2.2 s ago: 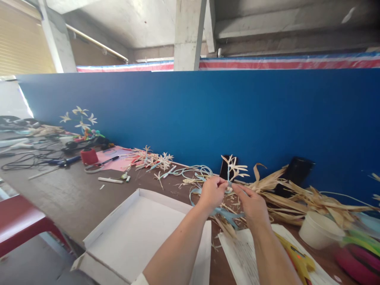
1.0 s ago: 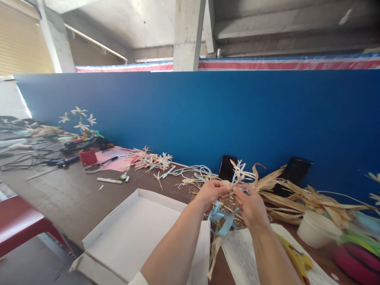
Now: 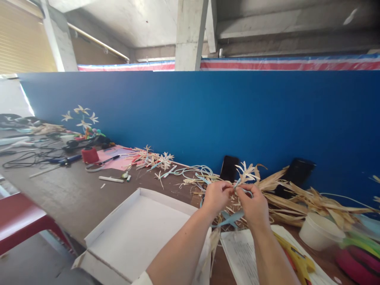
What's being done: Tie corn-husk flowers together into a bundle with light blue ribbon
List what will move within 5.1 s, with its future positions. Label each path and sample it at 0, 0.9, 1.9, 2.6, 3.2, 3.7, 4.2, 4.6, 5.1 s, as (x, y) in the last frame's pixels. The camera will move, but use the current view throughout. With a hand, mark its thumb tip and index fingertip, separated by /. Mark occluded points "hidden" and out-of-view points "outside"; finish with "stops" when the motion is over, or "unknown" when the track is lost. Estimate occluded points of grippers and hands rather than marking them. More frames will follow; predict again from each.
light blue ribbon: (230, 219) (228, 228) (226, 231) (226, 230) (224, 227) (225, 229) stops

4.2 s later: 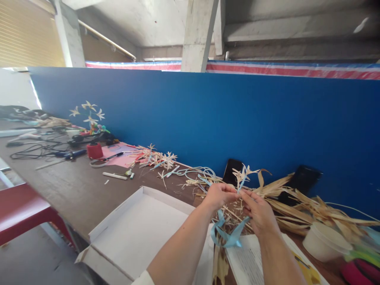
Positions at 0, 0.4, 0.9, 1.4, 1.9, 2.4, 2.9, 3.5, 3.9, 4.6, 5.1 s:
corn-husk flower bunch: (243, 177) (244, 178) (246, 176) (248, 177) (248, 178) (248, 178) (249, 177) (250, 176) (234, 168) (246, 173) (252, 176)
left hand: (242, 196)/(237, 194) (241, 195)/(238, 194) (241, 193)/(237, 195) (241, 192)/(237, 196) (240, 192)/(236, 196) (241, 194)/(237, 195) (239, 192)/(236, 194) (242, 191)/(238, 194) (230, 182)/(228, 186) (236, 188)/(238, 190) (243, 192)/(250, 195)
right hand: (239, 191)/(240, 190) (241, 191)/(240, 190) (241, 192)/(240, 189) (241, 192)/(241, 188) (241, 192)/(240, 191) (242, 192)/(239, 189) (246, 190)/(246, 190) (242, 188)/(240, 187) (253, 188)/(255, 186) (241, 188)/(240, 187) (246, 188)/(245, 189)

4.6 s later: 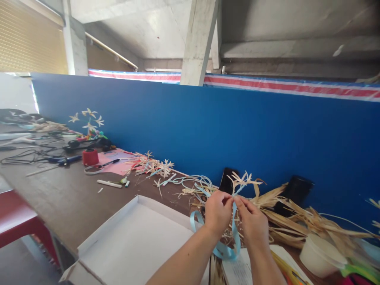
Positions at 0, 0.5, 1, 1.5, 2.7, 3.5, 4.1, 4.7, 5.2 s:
corn-husk flower bunch: (240, 183) (247, 186) (245, 186) (245, 188) (236, 192) (245, 197) stops
light blue ribbon: (229, 245) (229, 248) (230, 245) (227, 245) (220, 231) (206, 205) (222, 241) (223, 245) (224, 246)
left hand: (231, 198)/(233, 200) (238, 203)/(245, 205) (225, 190)/(226, 187) (233, 209)/(236, 201) (212, 198)/(216, 199) (178, 180)/(181, 178) (238, 207)/(236, 209) (240, 207)/(240, 208) (241, 207)/(240, 208)
right hand: (237, 198)/(235, 197) (241, 198)/(240, 199) (238, 199)/(237, 199) (240, 203)/(239, 202) (235, 209)/(235, 210) (244, 211)/(241, 210) (241, 212)/(238, 211) stops

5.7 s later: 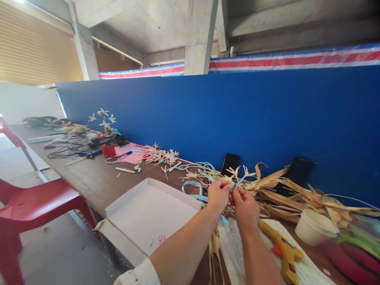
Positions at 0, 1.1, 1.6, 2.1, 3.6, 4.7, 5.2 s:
corn-husk flower bunch: (237, 177) (227, 177) (226, 177) (226, 176) (223, 171) (229, 171) (230, 172)
light blue ribbon: (222, 218) (213, 209) (213, 210) (212, 210) (206, 203) (198, 190) (197, 190)
left hand: (231, 185)/(232, 187) (218, 192)/(218, 197) (216, 193)/(216, 194) (217, 188)/(216, 191) unknown
right hand: (233, 189)/(232, 190) (228, 190)/(228, 187) (226, 191)/(226, 188) (228, 189)/(226, 187) (222, 190)/(222, 188) (226, 188)/(226, 185) (227, 185)/(225, 182)

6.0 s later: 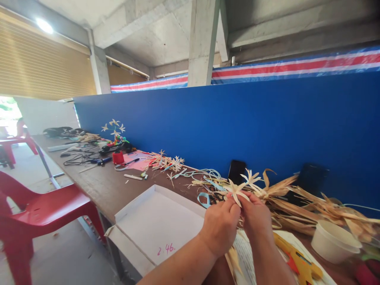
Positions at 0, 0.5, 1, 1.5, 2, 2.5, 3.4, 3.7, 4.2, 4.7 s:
corn-husk flower bunch: (243, 186) (238, 187) (239, 185) (244, 180) (238, 178) (228, 176) (223, 181) stops
light blue ribbon: (204, 199) (203, 199) (205, 202) (221, 225) (223, 219) (222, 226) (216, 226) (216, 226) (219, 225) (220, 225)
left hand: (236, 212)/(238, 211) (228, 211)/(232, 208) (238, 224)/(239, 222) (218, 188)/(222, 186) (228, 190)/(226, 191) (223, 190)/(222, 194) (217, 194)/(218, 200) (215, 192)/(216, 195) stops
right hand: (236, 192)/(238, 191) (233, 194)/(234, 193) (233, 190)/(232, 192) (234, 187)/(235, 187) (230, 186)/(228, 182) (228, 189)/(228, 188) (217, 203)/(220, 193) (213, 207)/(218, 191) (219, 195)/(219, 192) (217, 195)/(220, 199)

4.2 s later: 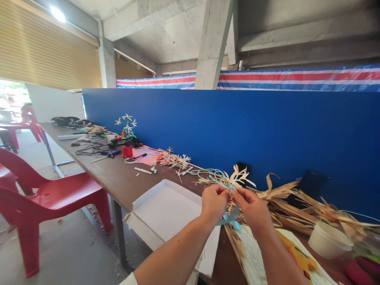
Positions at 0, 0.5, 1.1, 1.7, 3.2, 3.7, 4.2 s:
corn-husk flower bunch: (236, 179) (235, 179) (234, 181) (232, 181) (233, 188) (236, 189) (239, 191)
light blue ribbon: (232, 217) (233, 216) (233, 215) (228, 218) (228, 218) (227, 220) (225, 228)
left hand: (227, 190)/(229, 193) (226, 190)/(227, 193) (227, 191)/(227, 194) (225, 193)/(226, 196) (226, 199)/(227, 202) (232, 198)/(229, 205) (233, 201)/(231, 208)
right hand: (232, 191)/(231, 189) (232, 191)/(233, 195) (229, 194)/(229, 201) (228, 197)/(229, 204) (229, 201)/(233, 199) (230, 201)/(232, 199) (232, 204)/(233, 202)

